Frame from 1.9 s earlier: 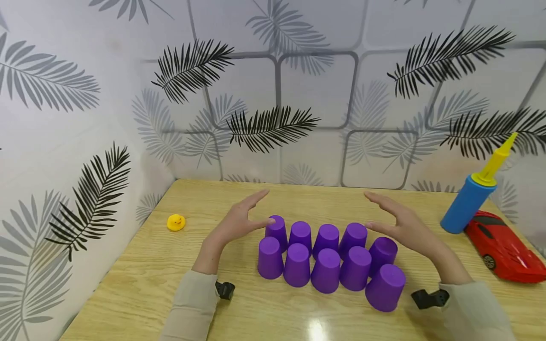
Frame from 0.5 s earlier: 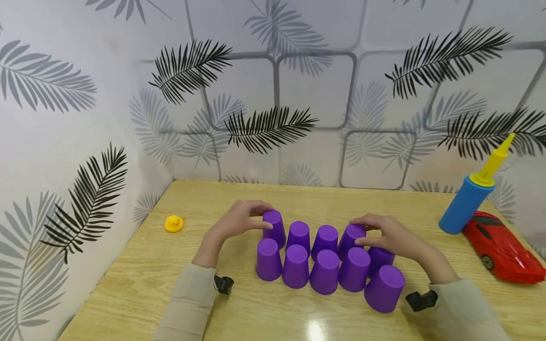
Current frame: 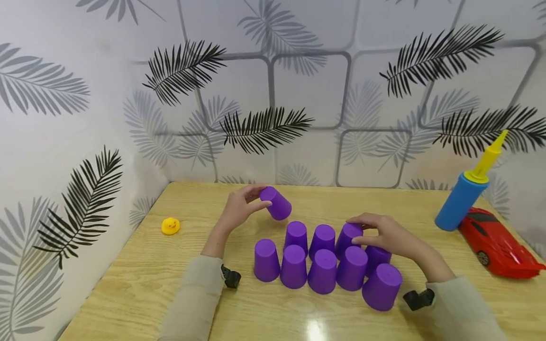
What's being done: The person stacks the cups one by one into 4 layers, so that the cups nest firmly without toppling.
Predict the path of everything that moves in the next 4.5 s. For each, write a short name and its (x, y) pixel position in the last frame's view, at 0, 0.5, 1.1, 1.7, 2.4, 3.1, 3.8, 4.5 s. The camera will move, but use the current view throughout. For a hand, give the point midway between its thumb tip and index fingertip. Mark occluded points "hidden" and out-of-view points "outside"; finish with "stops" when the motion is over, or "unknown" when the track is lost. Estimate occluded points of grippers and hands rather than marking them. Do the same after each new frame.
purple plastic cup: (276, 203) (287, 202) (294, 203) (296, 204) stops
purple plastic cup: (349, 238) (349, 238) (350, 237) (350, 238) (348, 214) (327, 207) (316, 205) (318, 211)
left hand: (271, 193) (282, 193) (292, 193) (297, 192) (287, 197) (296, 226) stops
right hand: (345, 227) (345, 227) (346, 226) (346, 227) (354, 207) (333, 200) (317, 194) (332, 193)

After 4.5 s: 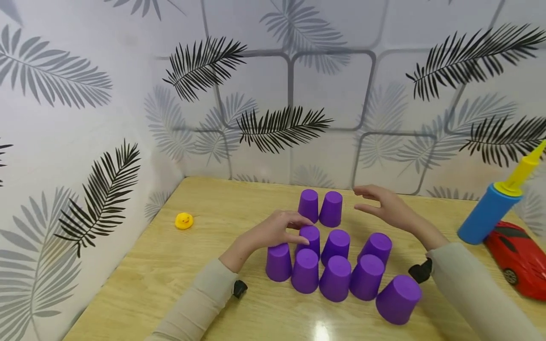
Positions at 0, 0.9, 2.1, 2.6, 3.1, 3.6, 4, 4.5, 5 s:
purple plastic cup: (309, 240) (328, 192) (356, 216) stops
purple plastic cup: (375, 249) (392, 256) (401, 253) (397, 252) (394, 252) (408, 237) (399, 223) (383, 217) (380, 217)
left hand: (310, 230) (321, 186) (358, 204) (357, 201) (356, 199) (332, 184) (293, 214) (277, 245) (279, 246)
right hand: (349, 196) (377, 239) (379, 238) (379, 239) (380, 240) (401, 225) (397, 214) (380, 206) (375, 202)

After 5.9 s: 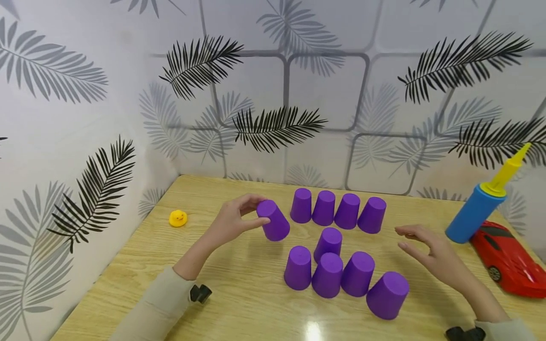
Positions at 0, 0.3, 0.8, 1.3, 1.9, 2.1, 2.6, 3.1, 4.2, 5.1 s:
purple plastic cup: (273, 220) (288, 191) (310, 177) (315, 180) (321, 180) (321, 180) (321, 187) stops
purple plastic cup: (387, 295) (387, 295) (388, 295) (388, 295) (389, 295) (389, 295) (411, 256) (408, 210) (370, 187) (369, 186)
left hand: (270, 208) (279, 181) (301, 170) (311, 170) (319, 169) (317, 168) (295, 180) (294, 233) (299, 251) (301, 251)
right hand: (388, 231) (387, 253) (383, 276) (383, 277) (383, 277) (385, 277) (410, 243) (408, 205) (368, 178) (379, 196)

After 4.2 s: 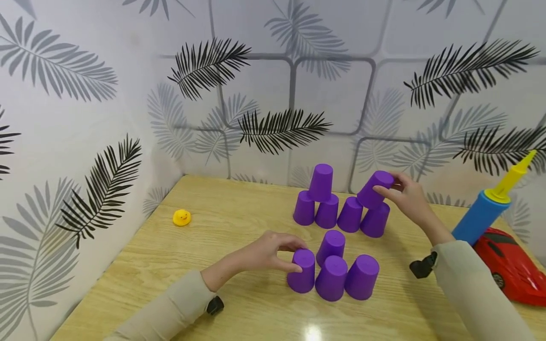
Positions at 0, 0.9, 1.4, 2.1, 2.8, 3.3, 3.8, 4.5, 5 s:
purple plastic cup: (301, 270) (301, 270) (301, 243) (334, 178) (353, 180) (350, 187) (348, 185) stops
left hand: (303, 253) (304, 253) (298, 228) (328, 169) (354, 174) (354, 181) (351, 175) (349, 173) (344, 167)
right hand: (372, 181) (384, 200) (370, 250) (362, 259) stops

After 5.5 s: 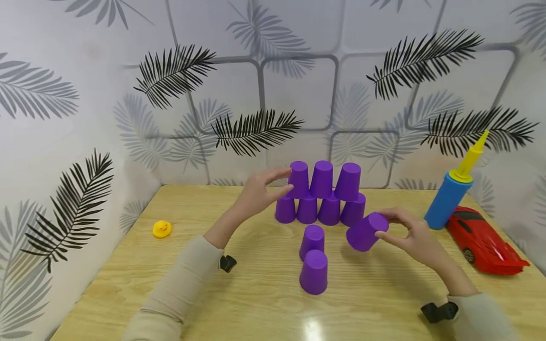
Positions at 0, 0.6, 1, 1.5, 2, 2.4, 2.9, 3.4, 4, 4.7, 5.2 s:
purple plastic cup: (367, 232) (386, 174) (366, 149) (348, 150) (342, 149) stops
purple plastic cup: (314, 272) (314, 272) (313, 272) (314, 274) (311, 275) (310, 276) (307, 275) (281, 248) (274, 157) (299, 147) (306, 147)
left hand: (292, 179) (305, 241) (311, 254) (313, 257) (310, 258) (309, 258) (306, 257) (280, 232) (266, 150) (292, 139) (302, 138)
right hand: (368, 221) (394, 171) (373, 145) (352, 142) (342, 139) (337, 138) (345, 139) (357, 174) (323, 217) (312, 231) (312, 232)

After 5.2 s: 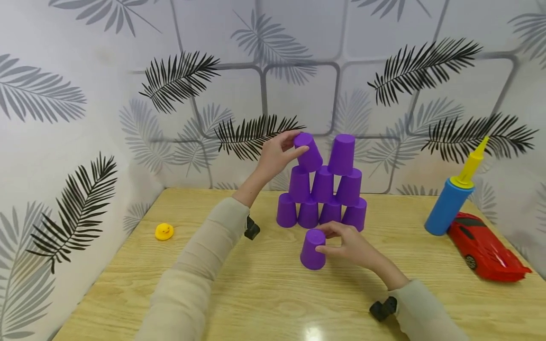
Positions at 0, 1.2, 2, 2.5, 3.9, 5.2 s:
purple plastic cup: (313, 249) (313, 248) (335, 228) (357, 185) (333, 116) (326, 118)
left hand: (303, 143) (311, 141) (285, 179) (284, 196) (285, 201) (286, 202)
right hand: (313, 235) (313, 235) (339, 215) (369, 178) (339, 110) (330, 116)

